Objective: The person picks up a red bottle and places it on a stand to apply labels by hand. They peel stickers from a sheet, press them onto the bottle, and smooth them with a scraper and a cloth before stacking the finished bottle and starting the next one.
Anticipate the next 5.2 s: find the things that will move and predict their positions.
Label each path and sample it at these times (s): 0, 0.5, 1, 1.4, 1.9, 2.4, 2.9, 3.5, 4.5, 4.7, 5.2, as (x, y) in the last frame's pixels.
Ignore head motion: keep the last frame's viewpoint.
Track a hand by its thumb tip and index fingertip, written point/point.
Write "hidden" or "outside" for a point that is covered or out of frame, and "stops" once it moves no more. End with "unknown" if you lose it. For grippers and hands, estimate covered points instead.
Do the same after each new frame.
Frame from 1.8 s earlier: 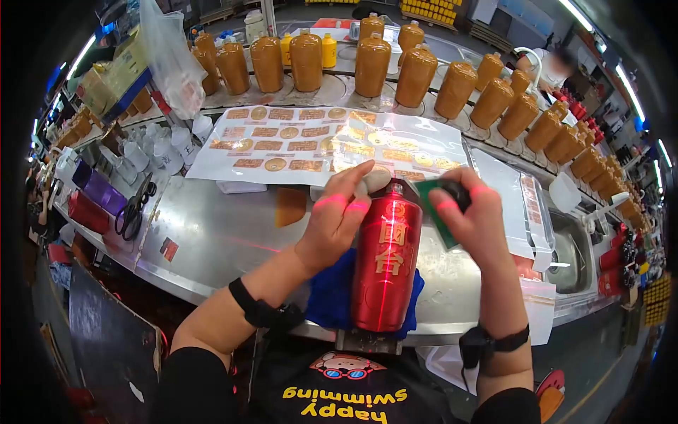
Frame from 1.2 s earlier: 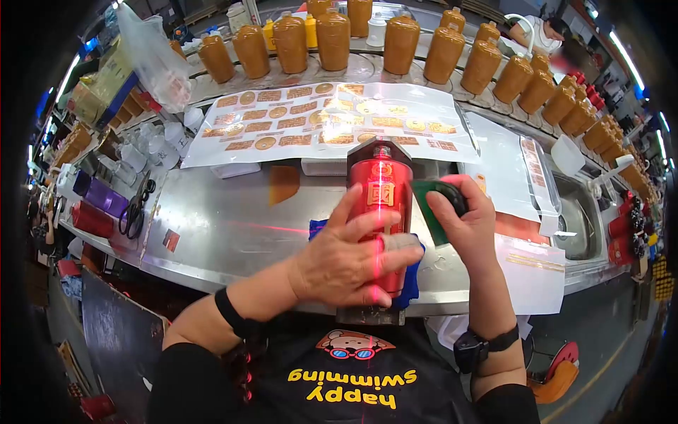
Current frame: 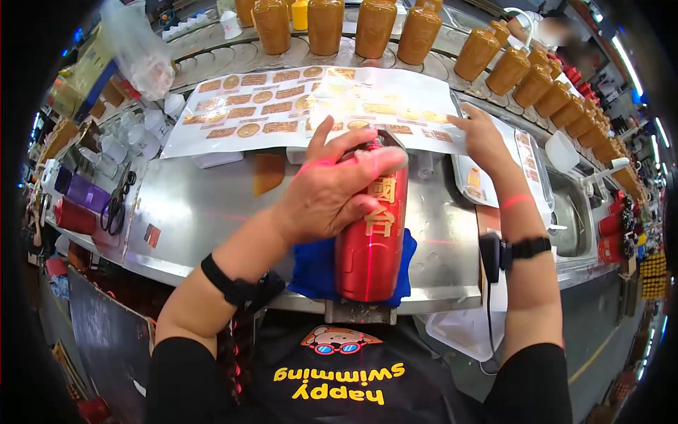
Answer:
green scraper with black grip: hidden hidden hidden (511, 202) (452, 274) (447, 269) (443, 268) hidden (427, 285) stops
gold label strip with round medallion: hidden hidden (428, 76) (379, 251) (378, 265) (376, 259) stops
left hand: (384, 209)/(398, 160) (374, 216)/(389, 165) (337, 135)/(328, 80) (340, 266)/(345, 263) (335, 262)/(332, 268) (334, 258)/(333, 265) (334, 256)/(332, 262) (361, 309)/(345, 292) (337, 289)/(342, 295) (331, 288)/(335, 290) (360, 301)/(344, 238)
right hand: (465, 128)/(450, 117) (447, 109)/(465, 111) (440, 51)/(448, 44) (480, 242)/(490, 233) (430, 266)/(434, 270) (424, 262)/(426, 264) (421, 261)/(423, 265) (415, 281)/(412, 265) (411, 296)/(394, 283) stops

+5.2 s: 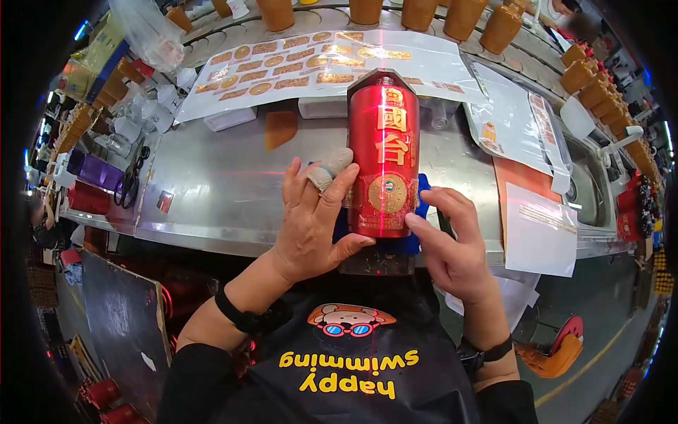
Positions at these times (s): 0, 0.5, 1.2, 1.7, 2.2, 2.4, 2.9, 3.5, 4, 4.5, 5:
green scraper with black grip: (444, 224) (445, 215) (438, 236) (441, 226) (429, 257) (421, 268) (413, 271) (419, 264) (423, 261) (424, 227) (428, 215)
left hand: (373, 240)/(354, 167) (365, 216)/(343, 156) (378, 211)/(350, 144) (377, 211)/(355, 146) (359, 227)/(367, 201) (364, 221)/(373, 198) (372, 230)/(389, 214) (384, 251)/(403, 230) (380, 249)/(397, 229) (357, 209)/(345, 163) (354, 200)/(340, 157)
right hand: (432, 241)/(411, 220) (436, 232)/(420, 210) (437, 222)/(437, 210) (440, 215)/(439, 200) (433, 245)/(429, 226) (424, 253)/(422, 230) (421, 254)/(422, 233) (427, 247)/(430, 227) (428, 246)/(431, 226) (427, 249)/(397, 220) (429, 238)/(403, 207)

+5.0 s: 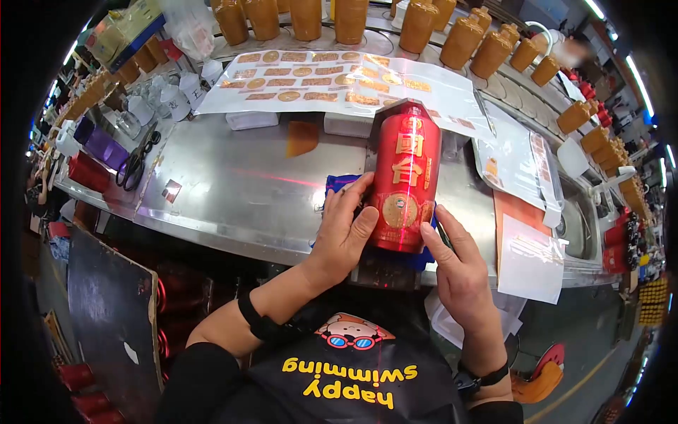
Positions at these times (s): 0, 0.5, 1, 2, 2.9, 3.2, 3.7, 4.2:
gold label strip with round medallion: (399, 210) (400, 211) (400, 209) (408, 210) (419, 211) stops
left hand: (381, 215)/(365, 174) (400, 202)/(373, 163) (410, 213)/(370, 159) (388, 223)/(367, 168) (370, 214)/(362, 166) (376, 190)/(371, 168) (377, 208)/(362, 172) (397, 199)/(371, 168)
right hand: (439, 255)/(422, 225) (437, 247)/(419, 214) (440, 249)/(422, 212) (432, 256)/(415, 227) (416, 259)/(419, 212) unknown

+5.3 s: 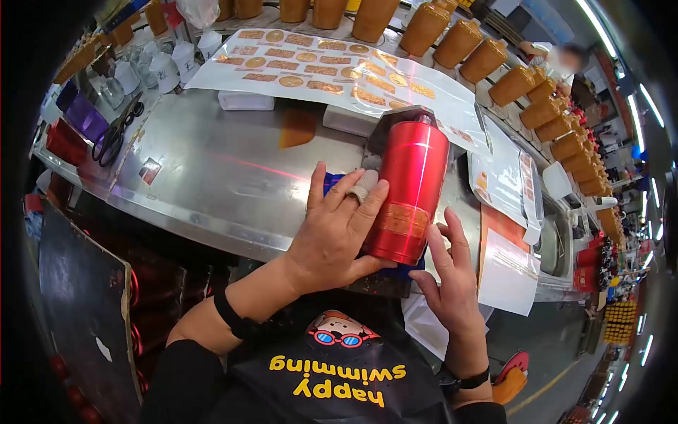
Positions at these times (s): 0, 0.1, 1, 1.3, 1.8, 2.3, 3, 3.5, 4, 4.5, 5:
red bottle with gold characters: (408, 191) (408, 191) (410, 191) (412, 191) (412, 189) (413, 192) (420, 192) (422, 192) (413, 191) stops
green scraper with black grip: hidden hidden hidden hidden hidden (459, 246) (453, 242) (469, 233) (457, 237) (455, 233) (474, 221)
gold label strip with round medallion: (418, 224) (416, 223) (417, 223) (418, 223) (419, 226) (386, 217) (397, 218) (422, 227) (402, 219) stops
left hand: (388, 266)/(381, 179) (393, 265)/(385, 178) (397, 213)/(375, 167) (401, 231)/(379, 164) (382, 262)/(378, 187) (389, 264)/(373, 183) (392, 259)/(385, 179) (412, 215)/(428, 211) (404, 224)/(376, 159) stops
right hand: (411, 272)/(426, 225) (408, 274)/(420, 225) (407, 269)/(421, 224) (408, 268)/(422, 224) (408, 269)/(425, 225) (456, 244)/(464, 225) (455, 229)/(454, 213) (462, 227)/(464, 204) (430, 229)/(433, 232) (432, 228)/(436, 232) (461, 217)/(465, 200)

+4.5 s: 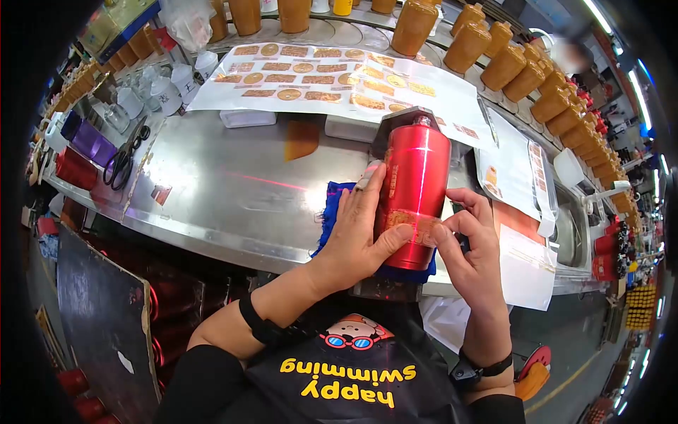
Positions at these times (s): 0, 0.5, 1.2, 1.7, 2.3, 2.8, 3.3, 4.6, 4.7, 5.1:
green scraper with black grip: (460, 235) (480, 221) (418, 267) (434, 234) (449, 230) (454, 222) (434, 232) (452, 241) (453, 242) (458, 243)
gold label strip with round medallion: (405, 226) (404, 225) (399, 226) (388, 223) (395, 227) (399, 226) (405, 225) (400, 219) (406, 223) (416, 230)
left hand: (410, 233)/(378, 166) (411, 232)/(377, 166) (397, 268)/(374, 187) (392, 263)/(368, 181) (400, 262)/(417, 228) (390, 265)/(385, 197) (388, 262)/(365, 184) (402, 261)/(432, 254) (404, 271)/(430, 267) (419, 292)/(440, 229)
right hand: (436, 232)/(441, 236) (466, 218)/(469, 200) (429, 284)/(424, 277) (427, 258)/(431, 241) (439, 241)/(452, 226) (451, 228)/(453, 212) (432, 239)/(429, 225) (454, 229)/(451, 226) (455, 231)/(451, 227) (458, 229)/(457, 226)

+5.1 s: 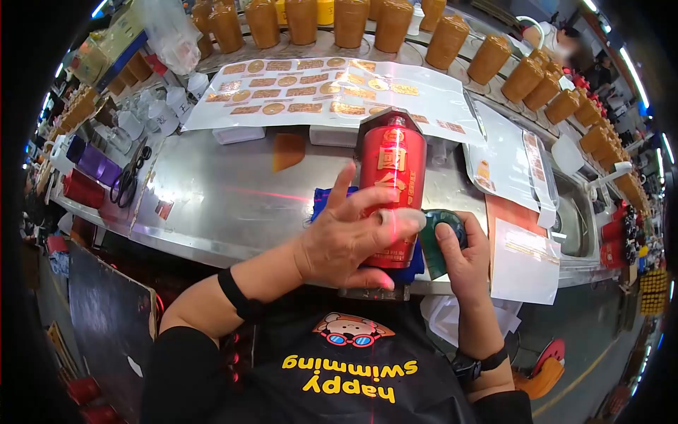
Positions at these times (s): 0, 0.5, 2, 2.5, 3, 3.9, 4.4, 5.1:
green scraper with black grip: (441, 238) (377, 246) (438, 237) (450, 228) (427, 216) (428, 210) (411, 187) (419, 262)
gold label strip with round medallion: (389, 227) (389, 224) (399, 231) (407, 229) (401, 228) (397, 230) stops
left hand: (396, 288)/(414, 225) (377, 262)/(346, 188) (382, 271)/(409, 244) (390, 265)/(376, 197) (387, 265)/(364, 197) (393, 258)/(422, 245) (377, 260)/(352, 187) (377, 265)/(354, 189)
right hand: (439, 224)/(439, 222) (395, 258)/(385, 246) (441, 224)/(439, 223) (453, 217)/(455, 194) (410, 214)/(423, 179) (422, 221)/(433, 183) (416, 199)/(423, 181) (410, 276)/(409, 251)

